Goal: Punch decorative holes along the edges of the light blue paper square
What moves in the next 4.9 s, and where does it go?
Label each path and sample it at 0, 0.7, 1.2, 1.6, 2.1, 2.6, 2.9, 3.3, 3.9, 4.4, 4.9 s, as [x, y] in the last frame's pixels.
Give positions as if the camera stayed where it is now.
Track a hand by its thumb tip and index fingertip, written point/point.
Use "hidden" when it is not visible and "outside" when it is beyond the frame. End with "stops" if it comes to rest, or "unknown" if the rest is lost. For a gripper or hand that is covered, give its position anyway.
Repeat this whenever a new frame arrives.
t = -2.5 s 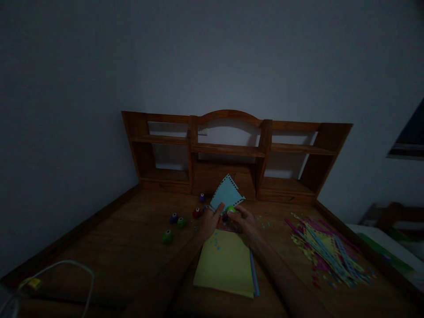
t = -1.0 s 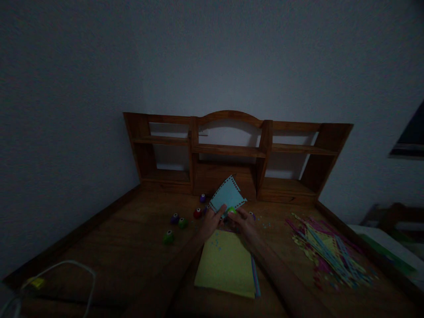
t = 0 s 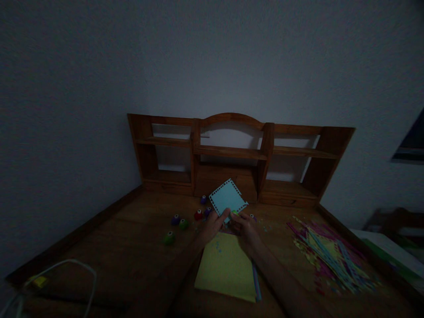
light blue paper square: [228, 199] [227, 196] [225, 199] [225, 198] [224, 197] [213, 194] [213, 195] [213, 196] hidden hidden [214, 195]
left hand: [229, 209]/[230, 208] [236, 215]/[235, 209] [236, 216]/[237, 215] [228, 208]/[229, 203] [227, 205]/[225, 200] [219, 200]/[223, 199] [218, 200]/[221, 200] [219, 201]/[222, 205] unknown

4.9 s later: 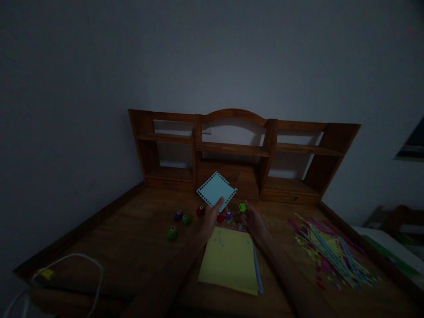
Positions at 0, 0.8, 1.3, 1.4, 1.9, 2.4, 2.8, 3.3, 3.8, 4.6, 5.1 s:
light blue paper square: [217, 192] [215, 190] [220, 189] [221, 188] [209, 186] [211, 187] [205, 186] [215, 187] [213, 189] [217, 194] [222, 193]
red craft punch: [221, 217] [221, 217] [221, 217] [221, 217] [221, 217] [221, 217] [219, 216] [222, 217] [241, 204] [237, 207] [240, 205]
left hand: [222, 198]/[224, 204] [218, 197]/[223, 208] [222, 198]/[222, 212] [222, 198]/[222, 212] [217, 196]/[224, 200] [216, 195]/[228, 202] [215, 195]/[216, 209] [222, 199]/[219, 206] [222, 200]/[220, 201] [223, 199]/[223, 207] [228, 202]/[225, 202]

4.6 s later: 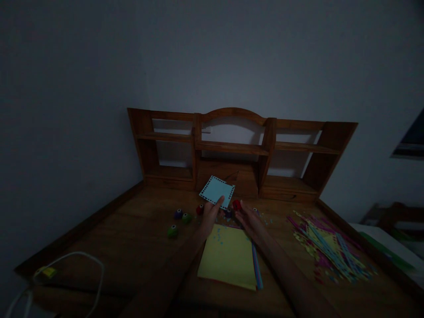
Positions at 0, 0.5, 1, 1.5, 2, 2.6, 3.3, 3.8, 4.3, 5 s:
light blue paper square: [217, 193] [222, 191] [223, 190] [226, 191] [229, 192] stops
left hand: [223, 197]/[223, 205] [228, 200]/[224, 200] [228, 200]/[224, 199] [228, 201]/[226, 197] [229, 203]/[228, 199] [232, 204]/[230, 199] [232, 204]/[231, 202] [231, 203]/[231, 201] [233, 205]/[232, 197] [237, 208]/[236, 199]
right hand: [243, 203]/[237, 204] [244, 204]/[243, 203] [241, 208]/[243, 203] [238, 207]/[238, 204] [237, 207]/[237, 205] [236, 210]/[236, 206] [236, 209]/[235, 205] [235, 210]/[235, 206] [236, 210]/[236, 207] [239, 208]/[238, 205]

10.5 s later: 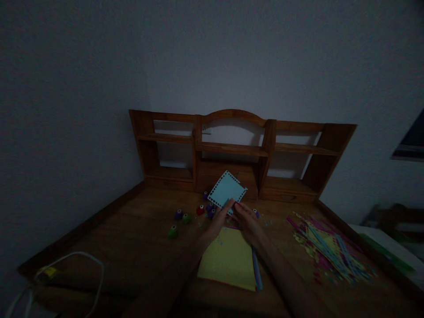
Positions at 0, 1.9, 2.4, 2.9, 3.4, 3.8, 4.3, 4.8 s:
light blue paper square: [227, 192] [210, 191] [211, 202] stops
red craft punch: [235, 205] hidden [242, 206] [242, 209] [240, 211] [240, 211] [240, 210] [245, 207]
left hand: [231, 200]/[231, 196] [215, 193]/[218, 191] [237, 207]/[236, 195] [239, 208]/[238, 207] [234, 211]/[239, 208] [235, 213]/[239, 209] [237, 209]/[238, 208] [237, 207]/[235, 208]

